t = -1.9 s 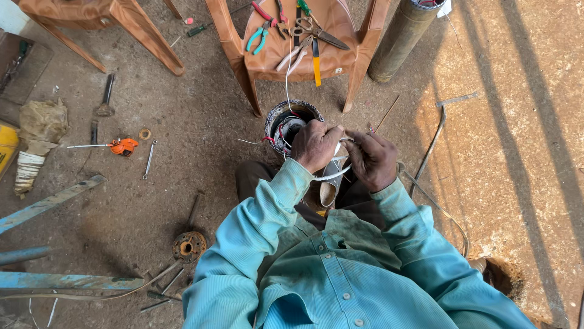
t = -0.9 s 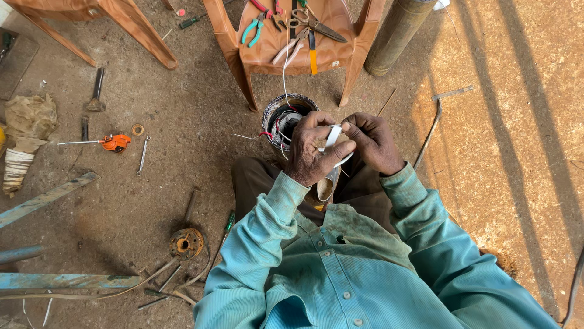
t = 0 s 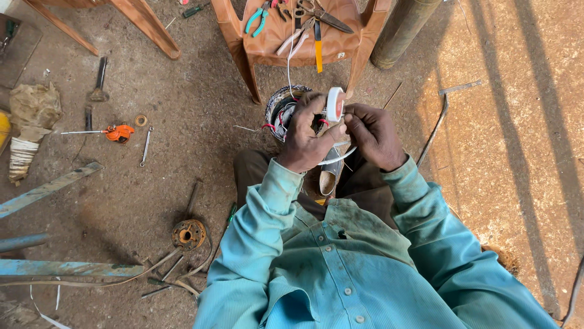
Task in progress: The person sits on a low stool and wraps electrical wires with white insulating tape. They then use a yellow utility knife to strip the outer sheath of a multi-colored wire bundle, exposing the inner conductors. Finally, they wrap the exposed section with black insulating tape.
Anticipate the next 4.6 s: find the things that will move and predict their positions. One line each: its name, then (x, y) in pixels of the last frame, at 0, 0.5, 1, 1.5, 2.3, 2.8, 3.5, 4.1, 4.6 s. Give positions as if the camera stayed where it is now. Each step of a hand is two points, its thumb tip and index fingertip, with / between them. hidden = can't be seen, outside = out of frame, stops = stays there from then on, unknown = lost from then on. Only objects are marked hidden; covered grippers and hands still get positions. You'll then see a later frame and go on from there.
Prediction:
roll of white insulating tape: (335, 105) (333, 122) (329, 101) (335, 111) (330, 101) (335, 125) (344, 123) (354, 120) (359, 97)
multi-colored cable with white-taped wires: (348, 146) (345, 148) (341, 146) (346, 147) (345, 147) (349, 146) (355, 143) (360, 139) (373, 140)
left hand: (344, 127)/(339, 104) (331, 104)/(323, 110) (341, 107)/(334, 116) (341, 133)/(343, 114) (341, 121)/(334, 101) (335, 117)/(324, 124) (336, 101)/(331, 105) (368, 97)/(362, 112) (364, 113)/(372, 95)
right hand: (347, 118)/(340, 121) (343, 121)/(345, 119) (340, 125)/(343, 122) (346, 119)/(344, 119) (346, 124)/(340, 116) (347, 122)/(349, 124) (356, 117)/(358, 114) (358, 116)/(365, 111) (371, 109)/(369, 111)

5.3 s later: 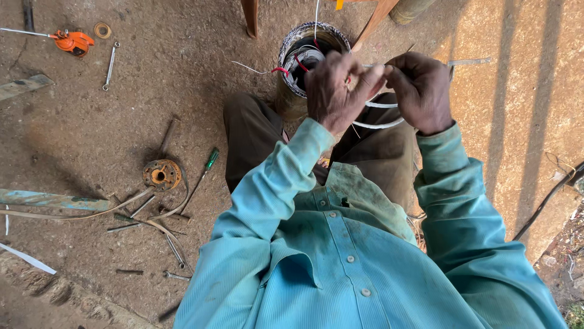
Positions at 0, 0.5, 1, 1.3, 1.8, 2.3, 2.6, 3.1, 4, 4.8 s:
roll of white insulating tape: (358, 80) (375, 50) (371, 48) (364, 56) (360, 45) (348, 70) (350, 43) (349, 66) stops
multi-colored cable with white-taped wires: (384, 106) (373, 102) (378, 106) (368, 106) (373, 104) (360, 101) (367, 100) (363, 99) (371, 101) (371, 103)
left hand: (377, 74)/(354, 80) (389, 51)/(386, 59) (373, 69)/(380, 49) (377, 47)/(374, 64) (364, 60)/(371, 52) (349, 44)/(345, 63) (353, 49)/(358, 46) (354, 37)/(350, 56) (342, 38)/(335, 59) (344, 35)/(336, 54)
right hand: (389, 68)/(389, 72) (378, 70)/(383, 70) (383, 62)/(378, 71) (370, 66)/(377, 67) (371, 58)/(368, 65) (362, 62)/(363, 61) (366, 54)/(363, 55) (358, 56)/(363, 54) (361, 52)/(367, 55) (359, 54)/(367, 60)

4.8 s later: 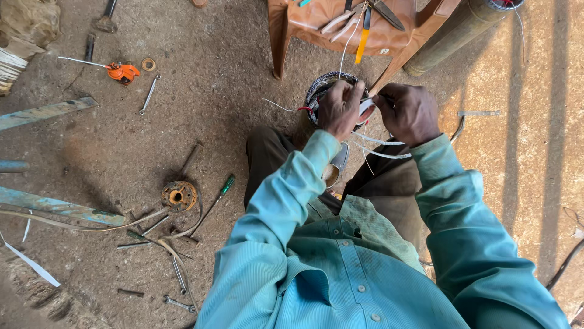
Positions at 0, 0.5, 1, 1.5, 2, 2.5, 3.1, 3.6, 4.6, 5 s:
roll of white insulating tape: (365, 109) (364, 85) (363, 107) (365, 92) (361, 113) (364, 111) (358, 88) (361, 113) (367, 111) (363, 102)
multi-colored cable with white-taped wires: (385, 143) (376, 141) (389, 147) (381, 144) (388, 146) (381, 145) (390, 146) (382, 144) (387, 144) (398, 146)
left hand: (362, 83)/(353, 98) (377, 87)/(378, 94) (376, 101)/(369, 120) (376, 87)/(372, 103) (371, 92)/(367, 112) (373, 85)/(369, 102) (362, 94)/(364, 86) (373, 86)/(368, 108) (376, 86)/(373, 103) (366, 82)/(366, 102)
right hand: (376, 99)/(382, 105) (371, 111)/(372, 101) (375, 100)/(381, 104) (368, 104)/(377, 105) (376, 97)/(378, 103) (367, 103)/(374, 104) (372, 103)/(370, 100) (369, 99)/(372, 98) (368, 101)/(377, 103) (378, 93)/(380, 99)

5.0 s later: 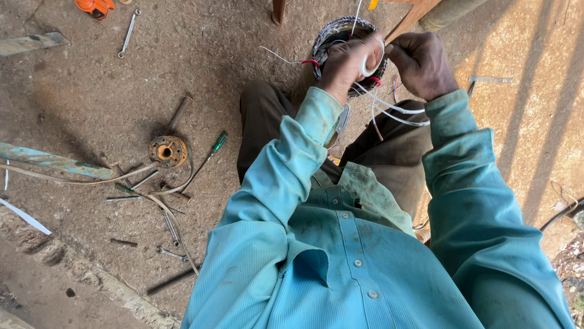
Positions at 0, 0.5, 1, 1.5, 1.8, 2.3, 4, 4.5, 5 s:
roll of white insulating tape: (371, 58) (373, 69) (363, 36) (373, 66) (364, 33) hidden (278, 6) hidden hidden
multi-colored cable with white-taped wires: (402, 111) (393, 107) (396, 111) (400, 111) (390, 105) (385, 115) (388, 150) (377, 205) (374, 166)
left hand: (377, 35)/(373, 59) (385, 38)/(381, 61) (380, 44)/(381, 36) (377, 39)/(362, 53) (377, 37)/(377, 36) unknown
right hand: (389, 49)/(390, 57) (383, 50)/(383, 53) (380, 61)/(380, 59) (383, 48)/(386, 51) (376, 59)/(377, 60) (373, 75)/(374, 72) (395, 158)/(427, 143) (396, 180)/(420, 165) (403, 155)/(412, 146)

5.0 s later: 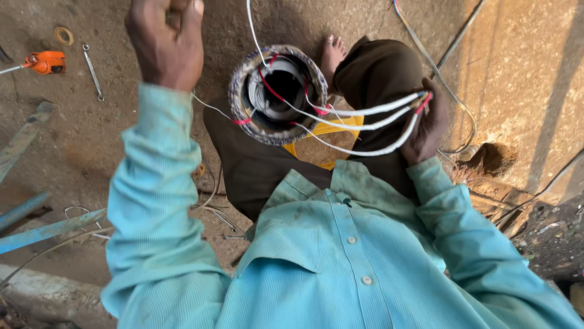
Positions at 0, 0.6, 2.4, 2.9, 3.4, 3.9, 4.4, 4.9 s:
multi-colored cable with white-taped wires: (385, 122) (376, 78) (375, 47) (380, 78) (367, 59) (362, 69) (364, 73) (358, 70)
left hand: (198, 6)/(191, 9) (369, 132)/(360, 89) (359, 40)/(347, 31) unknown
right hand: (416, 100)/(426, 82) (417, 91)/(405, 75) (406, 83)/(407, 77) (400, 87)/(396, 70) (392, 86)/(382, 74) (393, 85)/(386, 73) (374, 87)/(377, 69) (367, 83)/(368, 73)

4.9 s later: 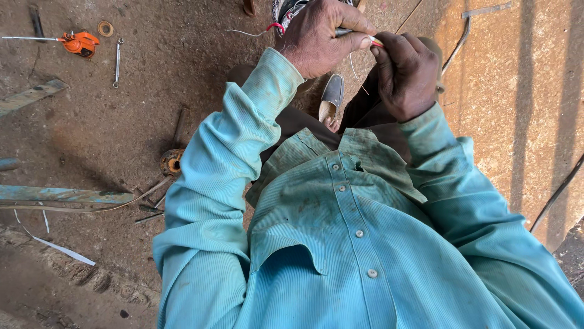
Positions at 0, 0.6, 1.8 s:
multi-colored cable with white-taped wires: (367, 38) (371, 40) (376, 144)
left hand: (370, 44)/(370, 33) (376, 42)/(371, 38) outside
right hand: (374, 49)/(375, 39) (389, 50)/(385, 37) (402, 145)/(404, 112)

